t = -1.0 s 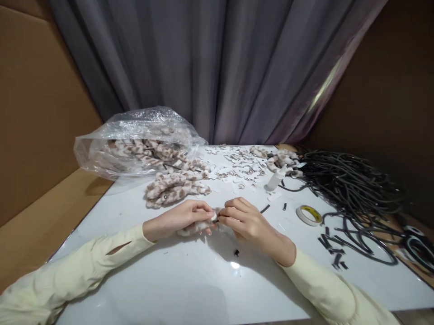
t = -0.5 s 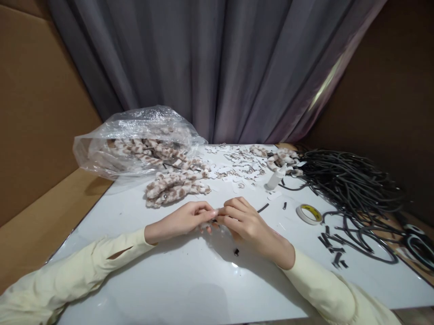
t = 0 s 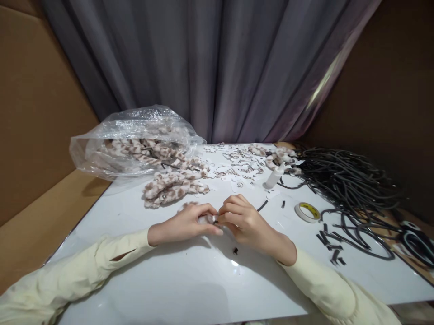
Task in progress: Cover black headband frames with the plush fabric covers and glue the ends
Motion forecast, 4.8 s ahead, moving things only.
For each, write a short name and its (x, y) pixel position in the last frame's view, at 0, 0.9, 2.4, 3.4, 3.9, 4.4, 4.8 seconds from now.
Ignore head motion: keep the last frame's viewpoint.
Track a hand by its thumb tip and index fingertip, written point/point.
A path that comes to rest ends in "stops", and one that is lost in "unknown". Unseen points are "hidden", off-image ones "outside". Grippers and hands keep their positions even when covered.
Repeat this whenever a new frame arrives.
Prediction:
spotted plush headband with black end strips: (205, 221) (197, 207) (198, 218) (200, 213) (208, 201) (210, 206) (217, 217)
left hand: (222, 231)/(218, 221) (218, 218)/(211, 225) (212, 201)/(204, 208) (211, 197)/(207, 205) (207, 203)/(206, 206) (206, 208)/(203, 216) (215, 216)/(215, 220)
right hand: (222, 219)/(220, 226) (240, 208)/(228, 217) (214, 218)/(212, 215) (209, 213)/(204, 214) (213, 211)/(217, 225) (221, 223)/(229, 236) (239, 213)/(231, 216)

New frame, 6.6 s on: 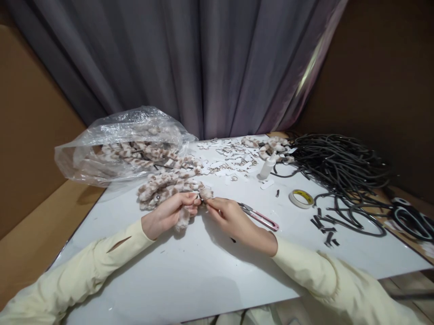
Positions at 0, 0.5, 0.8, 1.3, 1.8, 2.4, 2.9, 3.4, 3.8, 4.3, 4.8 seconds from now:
spotted plush headband with black end strips: (191, 209) (205, 202) (206, 199) (205, 197) (204, 199) (206, 204) (205, 215) (208, 215) (201, 205) (190, 225) (197, 212)
left hand: (200, 203)/(194, 199) (205, 202)/(200, 206) (200, 209)/(205, 211) (201, 211)/(205, 211) (201, 213)/(201, 217) (203, 208)/(199, 214) (207, 215)/(211, 212) (210, 217)/(215, 209) (205, 196)/(206, 196) (201, 192)/(197, 198) (203, 200)/(202, 196)
right hand: (209, 207)/(208, 216) (205, 211)/(207, 220) (208, 208)/(214, 220) (209, 209)/(214, 217) (213, 212)/(217, 219) (225, 213)/(217, 214) (219, 208)/(217, 210) (217, 208)/(209, 210) (223, 195)/(210, 188) (206, 208)/(209, 225) (205, 204)/(214, 224)

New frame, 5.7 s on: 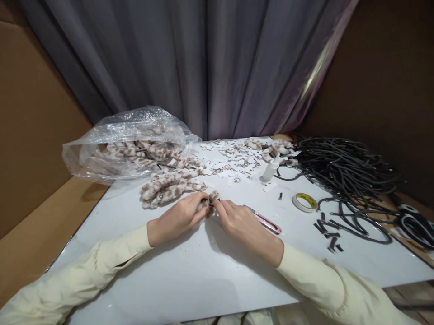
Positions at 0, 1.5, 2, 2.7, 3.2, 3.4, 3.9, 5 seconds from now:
spotted plush headband with black end strips: (207, 205) (212, 213) (195, 224) (205, 205) (206, 208) (206, 210) (215, 208) (206, 207)
left hand: (206, 207)/(209, 201) (214, 209)/(216, 207) (209, 196)/(204, 198) (210, 201)/(207, 196) (216, 203)/(211, 204) (213, 206)/(211, 206) (204, 216)/(215, 217) (204, 205)/(209, 202)
right hand: (225, 211)/(217, 208) (225, 200)/(219, 186) (217, 211)/(212, 209) (213, 208)/(216, 222) (217, 212)/(214, 219) (214, 213)/(217, 224) (213, 215)/(220, 230) (217, 208)/(217, 216)

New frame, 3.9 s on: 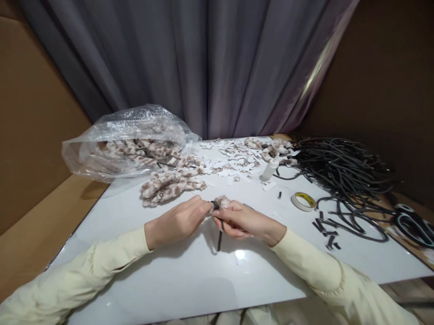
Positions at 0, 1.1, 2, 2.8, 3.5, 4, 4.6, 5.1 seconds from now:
spotted plush headband with black end strips: (216, 206) (207, 205) (206, 230) (198, 218) (184, 208) (193, 184) (197, 201) (195, 221)
left hand: (204, 214)/(216, 215) (204, 203)/(210, 200) (212, 209)/(212, 209) (203, 191)/(201, 192) (193, 180)/(191, 186) (192, 191)/(191, 200) (195, 196)/(194, 200) (200, 202)/(207, 198)
right hand: (213, 213)/(221, 228) (217, 206)/(217, 214) (223, 206)/(219, 212) (222, 196)/(212, 191) (194, 189)/(194, 201) (197, 191)/(200, 202) (217, 201)/(211, 203) (215, 200)/(210, 211)

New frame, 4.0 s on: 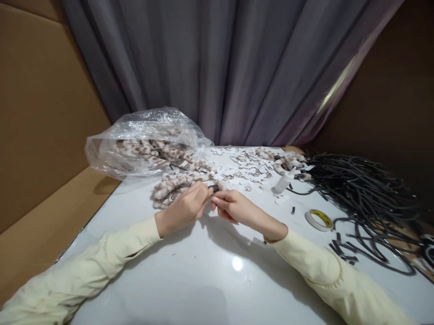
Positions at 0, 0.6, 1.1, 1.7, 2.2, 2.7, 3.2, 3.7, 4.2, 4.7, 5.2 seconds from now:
spotted plush headband with black end strips: (210, 191) (213, 209) (211, 230) (205, 232) (202, 233) (203, 230) (205, 223) (206, 217) (207, 215) (205, 214) (212, 198)
left hand: (211, 198)/(209, 208) (212, 204)/(210, 208) (219, 212)/(225, 208) (214, 195)/(213, 196) (217, 196)/(209, 203) (216, 191)/(211, 201) (216, 186)/(211, 197) (212, 185)/(207, 195) (214, 193)/(203, 204) (214, 187)/(202, 201) (208, 199)/(209, 205)
right hand: (213, 198)/(216, 211) (233, 211)/(225, 212) (231, 210)/(225, 221) (226, 188)/(219, 180) (216, 201)/(214, 203) (220, 199)/(215, 197) (220, 197)/(213, 188) (225, 195)/(213, 189) (220, 197)/(210, 190) (217, 204)/(222, 208) (224, 201)/(230, 212)

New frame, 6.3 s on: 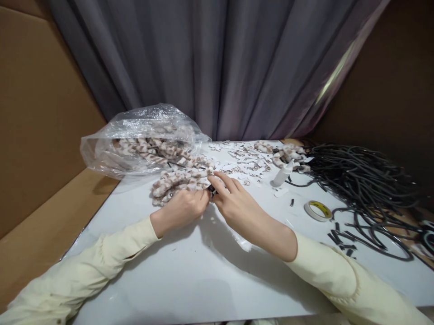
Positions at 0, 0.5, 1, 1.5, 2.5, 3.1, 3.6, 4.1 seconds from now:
spotted plush headband with black end strips: (207, 192) (207, 200) (210, 204) (210, 205) (209, 206) (212, 213) stops
left hand: (203, 198)/(204, 202) (212, 194)/(218, 189) (206, 199)/(212, 193) (208, 201)/(209, 200) (209, 203)/(208, 204) (211, 210)/(210, 209) (211, 211)/(214, 207) (213, 208)/(213, 210)
right hand: (218, 200)/(215, 201) (217, 199)/(216, 206) (219, 198)/(219, 208) (219, 195)/(222, 205) (221, 203)/(218, 210) (218, 196)/(219, 201) stops

